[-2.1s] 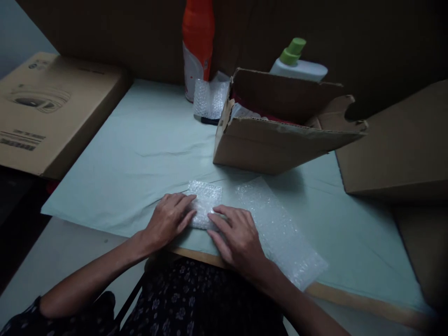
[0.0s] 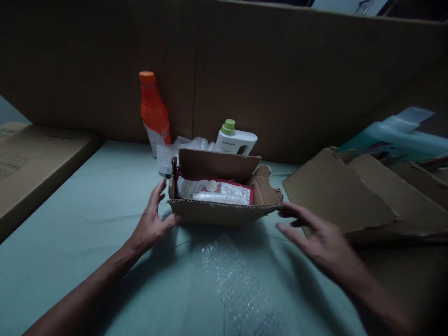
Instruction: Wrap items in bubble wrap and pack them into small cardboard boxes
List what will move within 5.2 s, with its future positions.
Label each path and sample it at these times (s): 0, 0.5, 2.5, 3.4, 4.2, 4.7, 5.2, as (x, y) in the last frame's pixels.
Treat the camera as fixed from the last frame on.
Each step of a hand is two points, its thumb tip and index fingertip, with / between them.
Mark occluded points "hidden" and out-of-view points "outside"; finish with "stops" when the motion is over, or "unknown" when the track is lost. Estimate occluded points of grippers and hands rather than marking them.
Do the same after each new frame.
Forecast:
small cardboard box with red and white packet: (220, 194) (222, 198) (17, 124) hidden (33, 130) stops
bubble wrap strip: (239, 287) (239, 287) (239, 287) (239, 287) (239, 287) (239, 287) outside
small cardboard box with white carton: hidden hidden hidden (344, 204) (236, 202) (218, 198) (219, 200)
left hand: (180, 210)/(165, 177) (174, 233)/(173, 199) (58, 151)/(26, 142) (193, 269)/(200, 253) (192, 236)/(178, 201) (182, 232)/(172, 202) (199, 294)/(199, 256)
right hand: (277, 218)/(275, 205) (262, 224)/(259, 206) (94, 181)/(94, 162) (376, 218)/(375, 210) (311, 247)/(323, 219) (250, 250)/(248, 222) (220, 297)/(215, 296)

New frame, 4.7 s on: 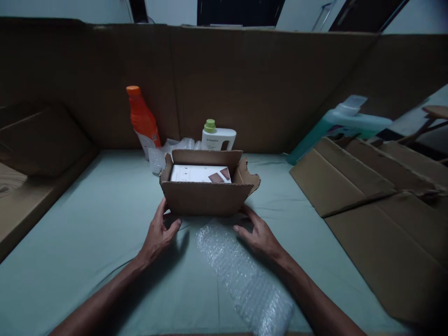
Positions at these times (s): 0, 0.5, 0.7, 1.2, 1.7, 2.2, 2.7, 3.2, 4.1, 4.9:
bubble wrap strip: (243, 278) (223, 304) (221, 301) (222, 285) (227, 266) (227, 266) (227, 266) (227, 266) (233, 272) (202, 303)
left hand: (178, 217)/(167, 194) (195, 265)/(194, 237) (189, 265)/(188, 235) (186, 258)/(183, 255) (178, 207)/(165, 187) (183, 217)/(178, 203) (179, 214)/(177, 199) (179, 202)/(176, 189) (177, 259)/(175, 253) outside
right hand: (237, 227)/(234, 205) (213, 266)/(209, 266) (217, 265)/(208, 257) (242, 272)/(230, 251) (252, 212)/(250, 194) (250, 203)/(254, 172) (244, 199)/(244, 168) (229, 205)/(231, 186) (280, 261)/(279, 254) (223, 261)/(214, 231)

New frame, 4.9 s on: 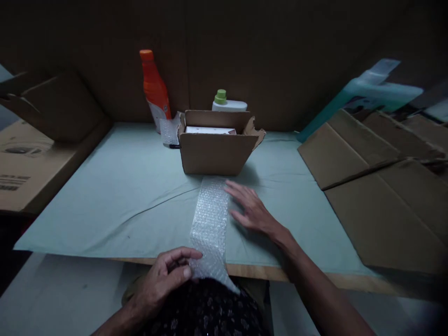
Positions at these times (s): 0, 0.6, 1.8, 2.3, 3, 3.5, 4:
bubble wrap strip: (210, 229) (210, 214) (214, 205) (211, 206) (208, 205) (218, 226) (274, 122)
left hand: (191, 268)/(199, 257) (191, 252)/(199, 234) (203, 233)/(206, 219) (200, 221)/(202, 207) (192, 217)/(183, 199) (215, 237)/(219, 227) (199, 180)/(201, 178)
right hand: (228, 213)/(221, 189) (224, 228)/(222, 210) (221, 235)/(216, 228) (221, 231)/(216, 220) (215, 216)/(210, 208) (219, 235)/(217, 205) (283, 118)/(286, 113)

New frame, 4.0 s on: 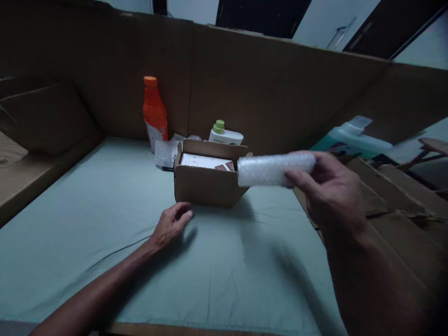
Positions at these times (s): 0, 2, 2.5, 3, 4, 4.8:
bubble wrap strip: (274, 170) (201, 174) (160, 157) hidden hidden hidden
small cardboard box with white carton: (211, 176) (175, 192) (142, 180) outside hidden outside
small cardboard box with red packet: hidden hidden hidden hidden (344, 193) (290, 200)
left hand: (189, 213)/(192, 210) (141, 230)/(133, 203) (115, 220)/(107, 181) outside (177, 231)/(181, 217) (191, 221)/(185, 200)
right hand: (284, 168)/(285, 160) (203, 204)/(205, 198) (175, 191)/(178, 189) (7, 174)/outside (198, 246)/(194, 238) (308, 210)/(300, 207)

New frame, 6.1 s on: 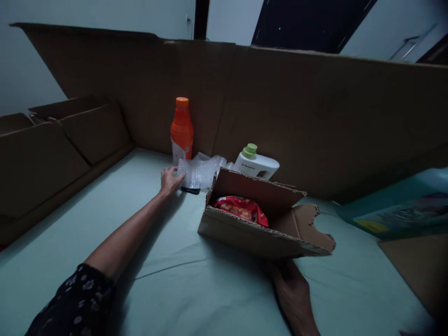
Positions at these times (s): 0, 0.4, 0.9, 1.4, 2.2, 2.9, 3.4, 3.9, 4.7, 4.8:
small cardboard box with red packet: (259, 219) (254, 212) (243, 197) stops
bubble wrap strip: (196, 174) (164, 234) (159, 308) outside (173, 331) (166, 325) outside outside outside outside
left hand: (183, 172)/(181, 168) (144, 241)/(145, 240) outside/(140, 333) (124, 323)/(133, 301) (164, 277)/(160, 279) (164, 270)/(160, 271) (217, 255)/(216, 244) outside outside/(192, 324) outside/(184, 314)
right hand: (269, 259)/(270, 249) (267, 257)/(269, 245) (218, 301)/(218, 279) (221, 315)/(217, 305) (225, 272)/(218, 257) (197, 323)/(198, 326) outside (213, 284)/(209, 262) outside outside

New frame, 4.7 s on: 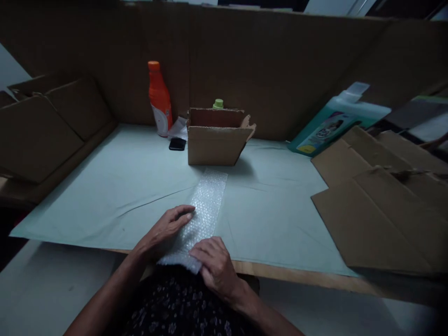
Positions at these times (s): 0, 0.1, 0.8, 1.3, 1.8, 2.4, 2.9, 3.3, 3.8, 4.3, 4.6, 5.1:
small cardboard box with red packet: (216, 138) (216, 138) (216, 138) (216, 138) (216, 138) (216, 138) (216, 138) (216, 138) (223, 144) (212, 168) stops
bubble wrap strip: (199, 219) (202, 212) (206, 202) (201, 202) (200, 198) (199, 200) (200, 215) (217, 210) (257, 213) (240, 153) hidden hidden
left hand: (190, 214)/(195, 209) (182, 209)/(189, 205) (191, 232)/(197, 223) (191, 233)/(196, 227) (192, 213)/(192, 207) (192, 211)/(192, 197) (191, 210)/(185, 198) (203, 186)/(198, 167) (200, 149)/(205, 153) (186, 182)/(198, 182) stops
right hand: (199, 258)/(188, 256) (206, 237)/(200, 233) (211, 241)/(207, 222) (213, 230)/(204, 223) (210, 226)/(206, 216) (209, 218)/(204, 209) (211, 215)/(207, 210) (218, 211)/(216, 213) (261, 213)/(258, 212) (241, 155)/(247, 155) (223, 162)/(227, 164) (220, 161)/(221, 163)

